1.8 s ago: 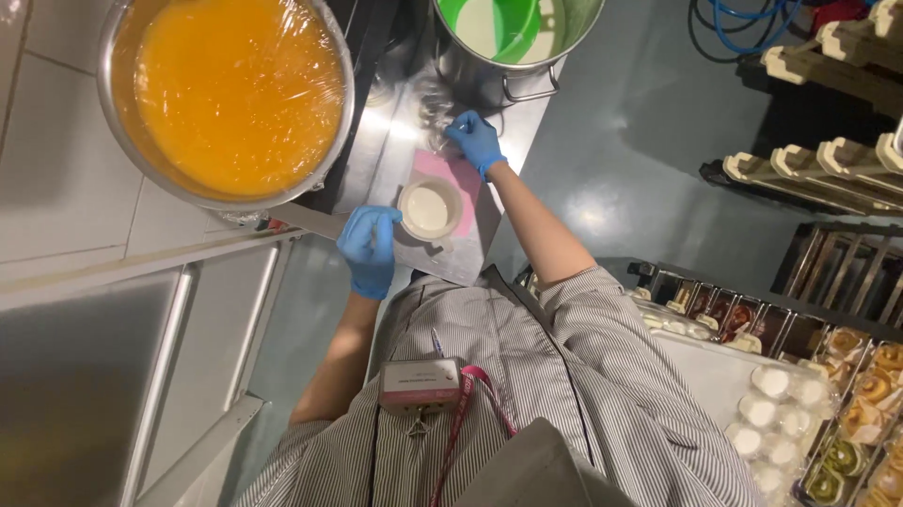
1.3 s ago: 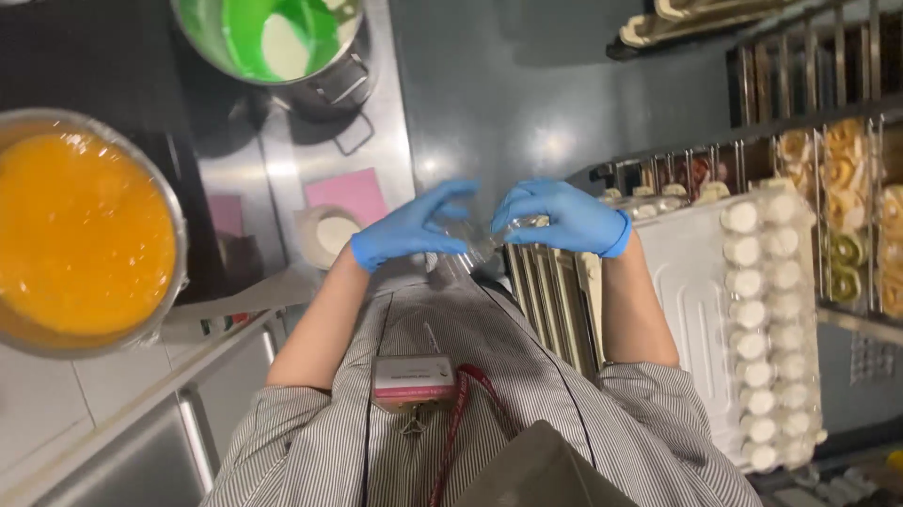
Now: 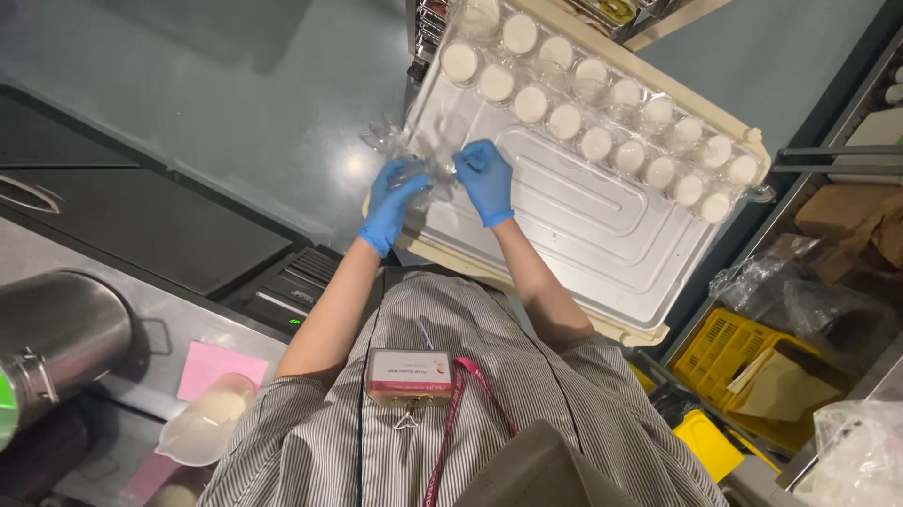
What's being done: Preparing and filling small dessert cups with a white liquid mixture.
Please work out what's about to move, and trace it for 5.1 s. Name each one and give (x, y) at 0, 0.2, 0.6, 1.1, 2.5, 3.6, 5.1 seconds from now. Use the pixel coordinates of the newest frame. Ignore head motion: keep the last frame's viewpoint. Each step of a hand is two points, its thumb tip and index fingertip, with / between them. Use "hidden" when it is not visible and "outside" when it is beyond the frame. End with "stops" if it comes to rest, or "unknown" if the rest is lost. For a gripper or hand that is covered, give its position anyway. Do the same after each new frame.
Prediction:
small bunch of clear plastic cups: (395, 149) (346, 136) (309, 121) (322, 107) (401, 114) (405, 110) hidden
clear plastic dessert cup: (443, 158) (448, 112) (449, 107) (448, 109) stops
left hand: (422, 179)/(415, 161) (374, 166)/(370, 147) (336, 153)/(338, 131) (348, 141)/(351, 117) (414, 133)/(421, 127) (423, 134)/(425, 121) (494, 176)/(502, 167)
right hand: (457, 158)/(464, 155) (458, 112)/(465, 111) (459, 111)/(467, 110) (454, 109)/(465, 112) (494, 132)/(505, 124) (534, 151)/(543, 146) (563, 165)/(570, 162)

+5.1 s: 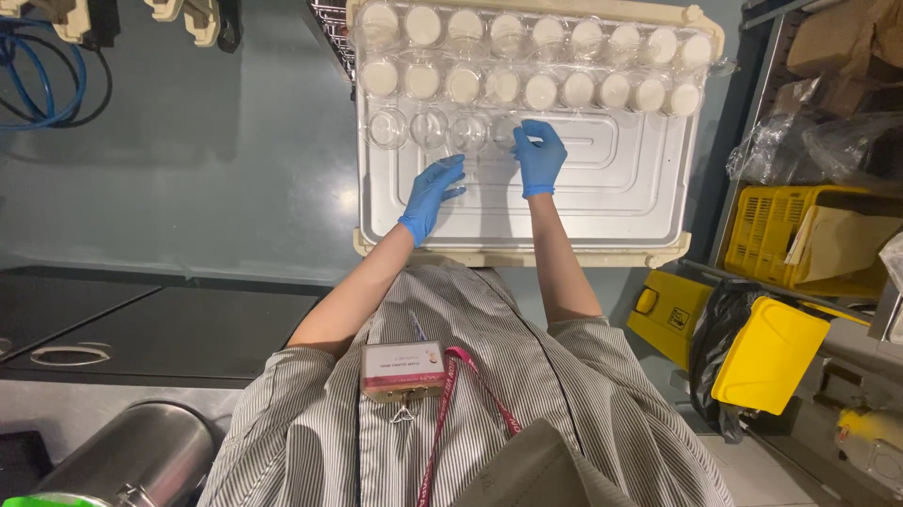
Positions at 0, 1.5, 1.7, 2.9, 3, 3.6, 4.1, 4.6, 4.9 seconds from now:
clear plastic dessert cup: (463, 169) (536, 144) (537, 131) stops
left hand: (456, 169)/(462, 157) (509, 180)/(504, 170) (515, 200)/(513, 187) (576, 195)/(569, 173) (612, 227)/(608, 207) (836, 335)/(838, 331) outside outside outside
right hand: (517, 129)/(522, 123) (541, 140)/(555, 124) (561, 157)/(574, 147) (633, 330)/(638, 324) (650, 334)/(654, 329) (792, 388)/(793, 380) outside outside outside

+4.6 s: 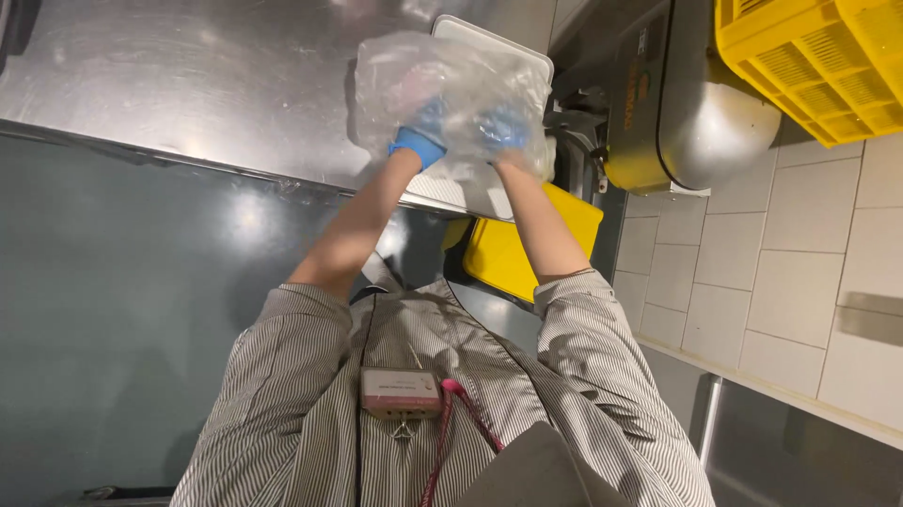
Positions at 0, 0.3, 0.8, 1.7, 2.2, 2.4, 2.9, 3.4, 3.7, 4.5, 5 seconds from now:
large clear plastic bag: (451, 101) (472, 111) (458, 108) (421, 142) (418, 141) (436, 202) (467, 323) (438, 361) (467, 428) (532, 449) (539, 444)
tall stacks of clear cups and lids: hidden hidden hidden (410, 143) (406, 155) (427, 217) (464, 333) (454, 417) (475, 506) outside (514, 476)
left hand: (446, 126)/(446, 97) (463, 108)/(460, 72) (467, 120)/(458, 81) (413, 138)/(393, 123) (423, 179)/(393, 123) (441, 245)/(409, 185) (468, 350)/(447, 324) (481, 436)/(426, 415) outside outside/(509, 489) outside/(473, 471)
right hand: (467, 114)/(456, 102) (498, 99)/(495, 92) (492, 99)/(505, 76) (423, 111)/(418, 85) (415, 96)/(404, 68) (442, 153)/(426, 140) (453, 326)/(425, 314) (409, 390)/(406, 378) (467, 491)/(440, 495) (518, 452)/(518, 451) (547, 438)/(533, 423)

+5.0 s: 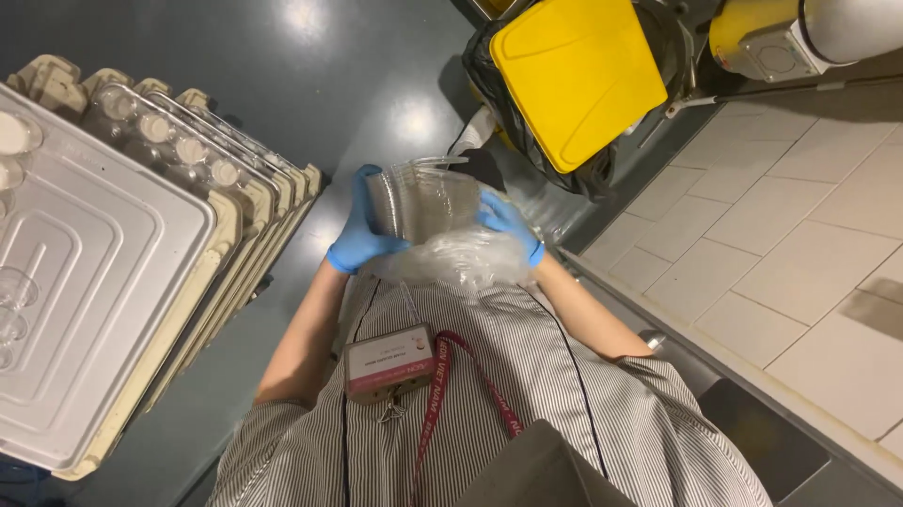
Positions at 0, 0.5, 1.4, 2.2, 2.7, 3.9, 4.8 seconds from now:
large clear plastic bag: (459, 256) (471, 243) (510, 187) (626, 46) (571, 56) (567, 90) (552, 128)
tall stacks of clear cups and lids: (420, 204) (418, 186) (411, 47) outside outside (387, 23) (254, 215)
left hand: (404, 237)/(379, 170) (411, 241)/(360, 158) (414, 113)/(313, 12) (353, 78)/outside (408, 64)/(322, 5) (408, 94)/(323, 39) (291, 283)/(183, 247)
right hand: (475, 221)/(471, 193) (477, 223)/(461, 211) (514, 188)/(506, 133) (598, 56)/(609, 39) (612, 57)/(580, 57) (537, 134)/(547, 114) (422, 203)/(417, 169)

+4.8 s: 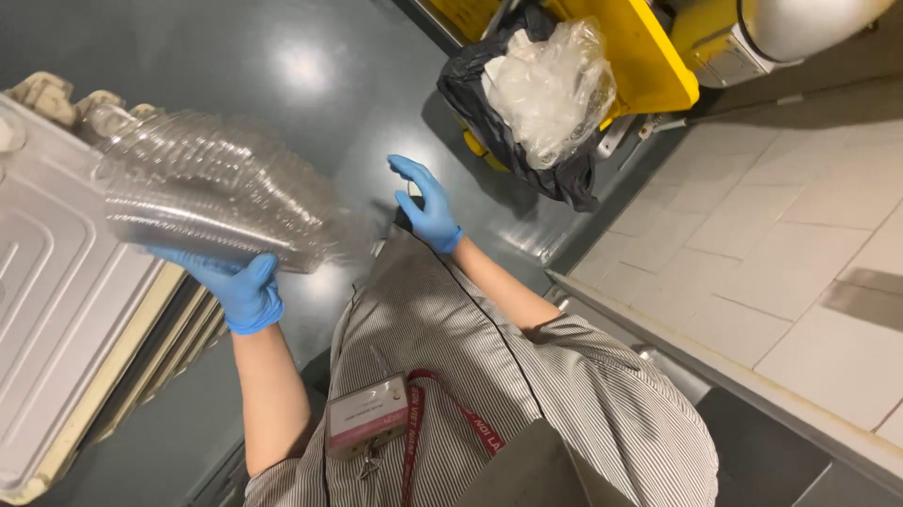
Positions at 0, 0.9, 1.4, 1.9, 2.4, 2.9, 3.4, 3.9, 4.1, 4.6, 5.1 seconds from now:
tall stacks of clear cups and lids: (233, 194) (256, 302) (341, 271) (380, 286) (289, 383) (171, 446) (48, 444) (14, 476) (3, 483) outside (15, 482)
yellow pedal bin lid: (642, 54) (616, 26) (562, 83) (502, 99) stops
clear plastic dessert cup: hidden hidden hidden hidden hidden hidden hidden outside outside (5, 304) (19, 303)
left hand: (266, 258)/(162, 226) (274, 346)/(191, 274) (344, 320)/(272, 238) (384, 337)/(309, 266) (241, 381)/(255, 352) (108, 444)/(116, 403) (24, 430)/(45, 397) outside outside outside outside
right hand: (400, 193)/(394, 161) (646, 38)/(664, 34) (572, 96)/(596, 113) (305, 279)/(310, 268) (194, 433)/(202, 406) (66, 495)/(101, 464) outside outside (6, 264)/outside (36, 319)/(6, 305) (51, 292)/(29, 294)

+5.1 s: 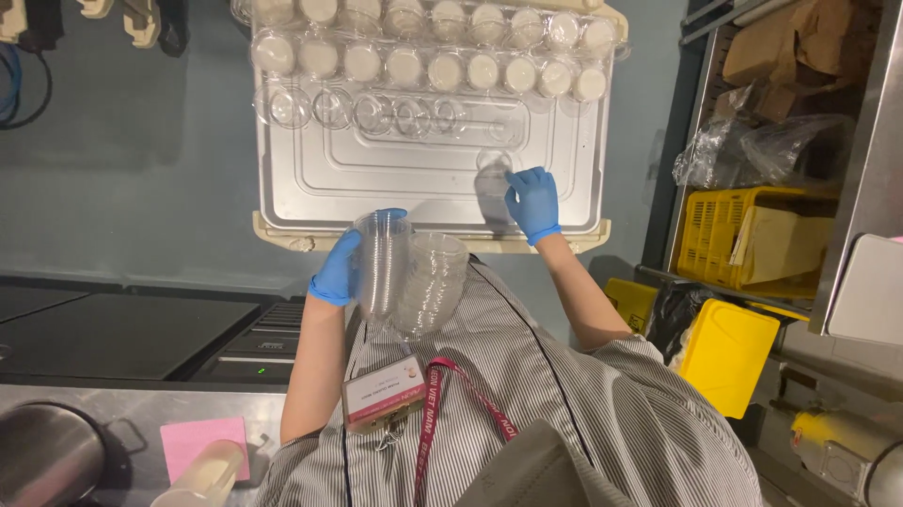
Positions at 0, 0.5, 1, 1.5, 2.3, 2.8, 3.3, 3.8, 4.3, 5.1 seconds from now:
tall stacks of clear cups and lids: (409, 276) (412, 275) (407, 270) (419, 266) (442, 264) (430, 267) (429, 263) (418, 260) (386, 261) (373, 274)
clear plastic dessert cup: (494, 172) (488, 134) (481, 114) (475, 120) stops
clear plastic dessert cup: hidden hidden hidden hidden (507, 181) (522, 116) (534, 126) (517, 122) (495, 120) (493, 119)
left hand: (357, 233)/(390, 219) (358, 231)/(395, 215) (353, 229)/(389, 212) (383, 222)/(405, 212) (423, 222)/(445, 214) (404, 221)/(428, 212) (401, 214)/(424, 206) (390, 209)/(414, 203) (352, 209)/(381, 202) (360, 215)/(382, 214)
right hand: (513, 189)/(507, 177) (501, 140)/(498, 128) (482, 136)/(477, 121) (441, 176)/(431, 168) (500, 180)/(490, 168) (537, 127)/(526, 122) (554, 117)/(564, 106) (516, 119)/(543, 93) (472, 140)/(504, 101) (364, 235)/(366, 222)

